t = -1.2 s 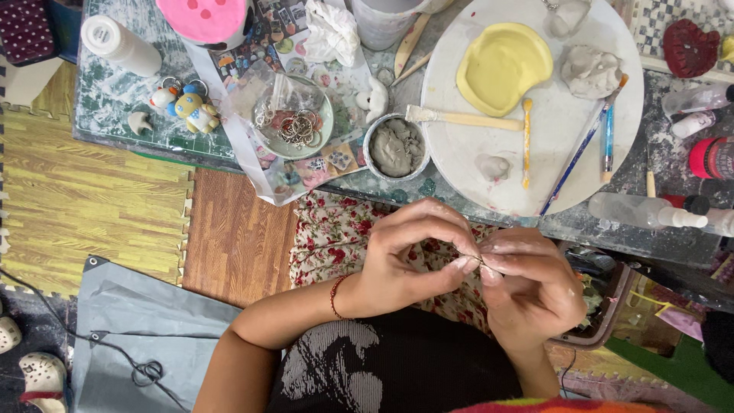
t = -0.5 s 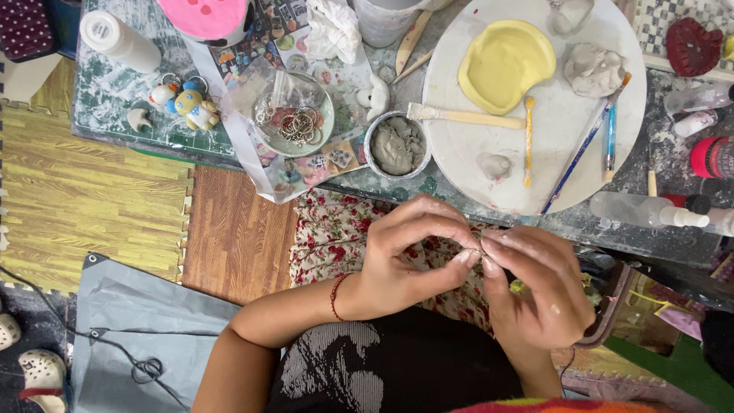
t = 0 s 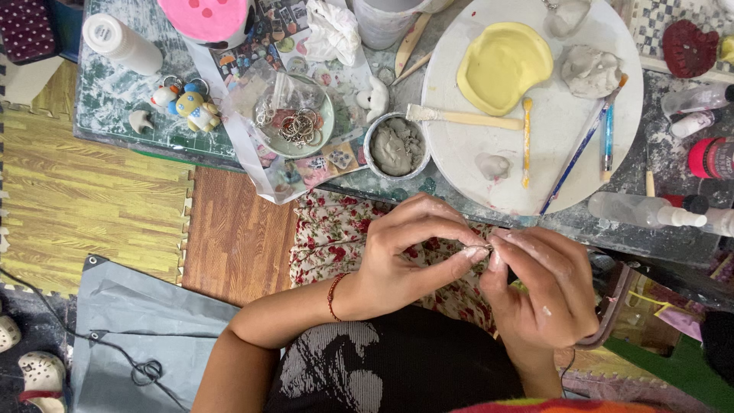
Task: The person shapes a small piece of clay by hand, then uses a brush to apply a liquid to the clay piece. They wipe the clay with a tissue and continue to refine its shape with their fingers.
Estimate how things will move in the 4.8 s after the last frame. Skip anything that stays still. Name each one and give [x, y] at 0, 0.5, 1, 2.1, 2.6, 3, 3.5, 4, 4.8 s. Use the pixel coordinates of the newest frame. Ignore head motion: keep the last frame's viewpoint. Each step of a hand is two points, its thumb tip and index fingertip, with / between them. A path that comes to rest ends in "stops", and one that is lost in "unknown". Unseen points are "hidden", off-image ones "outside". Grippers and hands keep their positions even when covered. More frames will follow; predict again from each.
small metal key ring with chain: [483, 247] [482, 245] [479, 241] [474, 240] [476, 239] [474, 235] [470, 234] [467, 238] [475, 225]
left hand: [473, 258]/[473, 240] [468, 253]/[474, 236] [466, 250]/[470, 235] [459, 242]/[469, 227] [463, 244]/[471, 228] [459, 246]/[471, 232] [456, 253]/[475, 238] [459, 253]/[474, 239] [460, 231]/[465, 216]
right hand: [489, 246]/[501, 236] [489, 247]/[502, 238] [491, 244]/[500, 236] [481, 248]/[507, 234] [486, 247]/[501, 242] [487, 248]/[496, 246] [490, 251]/[498, 248] [488, 245]/[500, 236] [485, 229]/[496, 220]

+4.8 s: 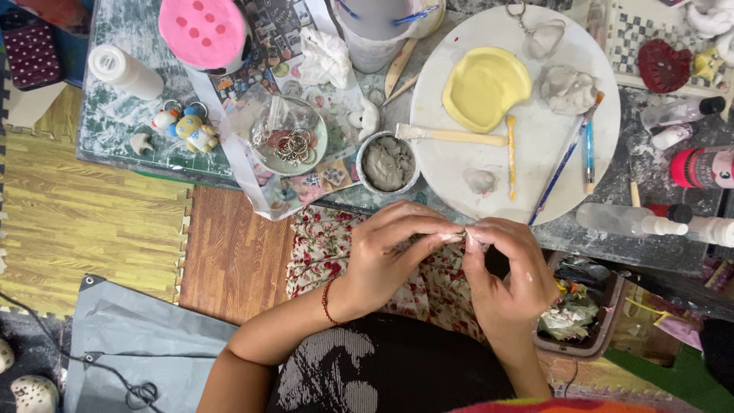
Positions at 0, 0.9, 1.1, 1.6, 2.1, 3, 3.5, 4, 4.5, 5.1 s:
small metal key ring with chain: [461, 234] [462, 230] [462, 230] [460, 231] [463, 237] [466, 244] [464, 246] [460, 250] stops
left hand: [447, 240]/[451, 226] [454, 240]/[451, 223] [452, 240]/[449, 221] [453, 241]/[451, 225] [453, 246]/[456, 235] [455, 259]/[458, 239] [450, 254]/[453, 236] [453, 253]/[450, 237] [450, 257]/[449, 238] [447, 258]/[445, 241]
right hand: [471, 238]/[481, 229] [472, 238]/[479, 227] [471, 233]/[479, 223] [473, 231]/[479, 223] [471, 244]/[479, 230] [477, 245]/[482, 240] [477, 245]/[483, 245] [469, 254]/[479, 244] [463, 246]/[471, 241] [459, 247]/[464, 239]

